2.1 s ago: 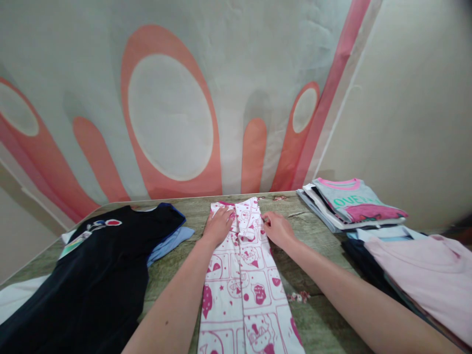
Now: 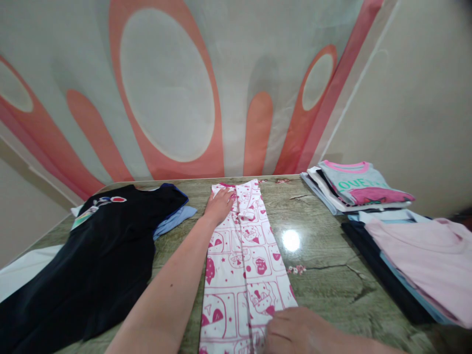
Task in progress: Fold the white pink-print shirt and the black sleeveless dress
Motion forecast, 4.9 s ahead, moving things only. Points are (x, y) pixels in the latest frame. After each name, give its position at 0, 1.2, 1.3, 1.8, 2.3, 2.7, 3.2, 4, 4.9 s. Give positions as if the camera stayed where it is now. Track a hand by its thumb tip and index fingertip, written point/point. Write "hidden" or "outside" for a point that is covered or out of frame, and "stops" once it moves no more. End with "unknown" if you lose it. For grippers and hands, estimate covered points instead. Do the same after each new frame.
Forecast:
right hand: outside/(272, 353) (264, 348)/(242, 325) (266, 339)/(246, 323) (270, 316)/(267, 328) (264, 339)/(246, 313) (255, 340)/(263, 340) (266, 353)/(273, 351) (268, 315)/(254, 275) (263, 334)/(247, 280)

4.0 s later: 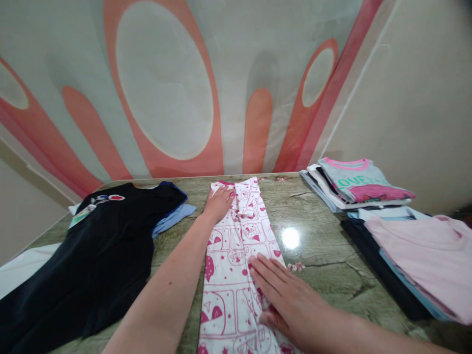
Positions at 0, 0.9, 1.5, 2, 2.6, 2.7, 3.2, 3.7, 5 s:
left hand: (233, 197)/(234, 191) (233, 198)/(234, 190) (232, 238)/(237, 238) (233, 306)/(238, 302) (220, 273)/(227, 270) (220, 270)/(227, 265) (232, 297)/(238, 254) (236, 292)/(246, 259) (243, 305)/(251, 263)
right hand: (267, 312)/(252, 272) (261, 330)/(246, 278) (264, 314)/(251, 270) unknown

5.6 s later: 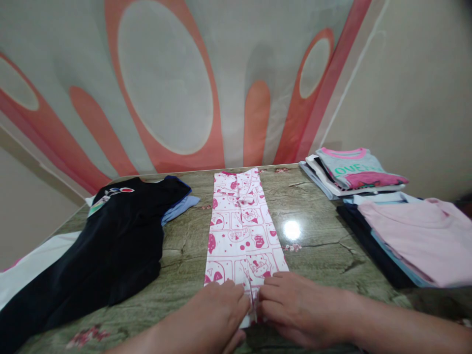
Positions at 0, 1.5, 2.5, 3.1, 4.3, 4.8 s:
white pink-print shirt: (242, 225) (243, 206) stops
left hand: (242, 335)/(247, 320) (239, 256)/(242, 247) (226, 254)/(232, 249) (212, 258)/(226, 248) (240, 265)/(244, 239) (245, 235)/(247, 215)
right hand: (278, 327)/(271, 322) (268, 251)/(257, 248) (270, 248)/(263, 248) (271, 250)/(258, 242) (265, 276)/(250, 261) (265, 277)/(248, 263)

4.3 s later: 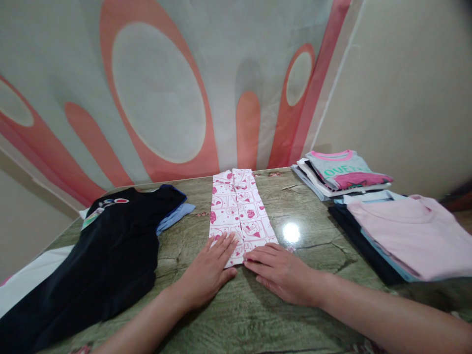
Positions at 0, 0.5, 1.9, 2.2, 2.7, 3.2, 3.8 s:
white pink-print shirt: (238, 213) (239, 214) (239, 226) (240, 230) (239, 227) stops
left hand: (235, 271)/(239, 244) (240, 241)/(242, 220) (227, 215)/(227, 206) (239, 225)/(235, 210) (246, 236)/(243, 213) (249, 241)/(249, 221) (250, 239)/(249, 218)
right hand: (260, 281)/(245, 267) (260, 282)/(243, 269) (262, 332)/(244, 317) (264, 300)/(248, 292) (264, 261)/(251, 244) (266, 251)/(258, 237) (257, 235)/(254, 214)

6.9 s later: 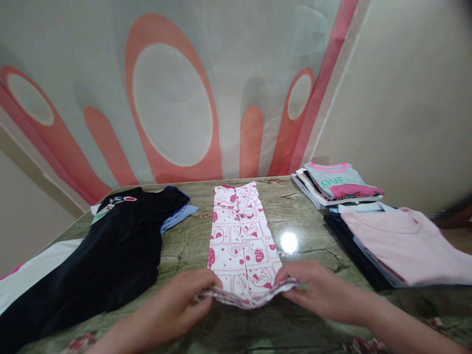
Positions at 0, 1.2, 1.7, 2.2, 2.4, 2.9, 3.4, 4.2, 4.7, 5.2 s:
left hand: (213, 295)/(218, 299) (222, 285)/(226, 274) (222, 288)/(226, 288) (223, 324)/(240, 334) (225, 306)/(229, 314) (228, 276)/(226, 277) (222, 259)/(223, 249) (247, 337)/(252, 278) (225, 276)/(231, 262) (216, 266)/(213, 262)
right hand: (288, 291)/(279, 291) (271, 276)/(264, 266) (276, 290)/(264, 275) (284, 313)/(270, 322) (280, 298)/(271, 303) (270, 270)/(268, 270) (268, 256)/(263, 249) (262, 326)/(249, 275) (270, 274)/(258, 263) (273, 259)/(272, 254)

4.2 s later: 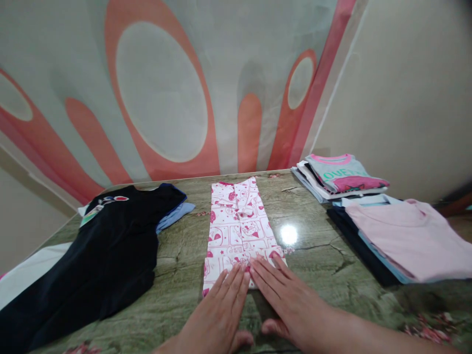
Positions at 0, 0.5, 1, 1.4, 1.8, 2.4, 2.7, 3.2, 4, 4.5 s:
white pink-print shirt: (240, 235) (241, 235) (240, 236) (240, 237) (240, 236) (240, 235) (240, 234) (239, 234) (245, 247) (249, 274)
left hand: (249, 340)/(254, 279) (225, 278)/(231, 262) (214, 267)/(211, 262) (215, 268)/(210, 266) (213, 261)/(214, 260) (211, 258)/(216, 262) (241, 307)/(246, 264) (232, 290)/(245, 262) (210, 302)/(237, 288) (210, 344)/(231, 333)
right hand: (265, 329)/(250, 276) (273, 275)/(259, 263) (275, 257)/(274, 252) (278, 257)/(274, 252) (279, 254)/(275, 253) (278, 248)/(271, 246) (263, 309)/(248, 266) (261, 307)/(247, 265) (291, 284)/(267, 279) (320, 331)/(294, 327)

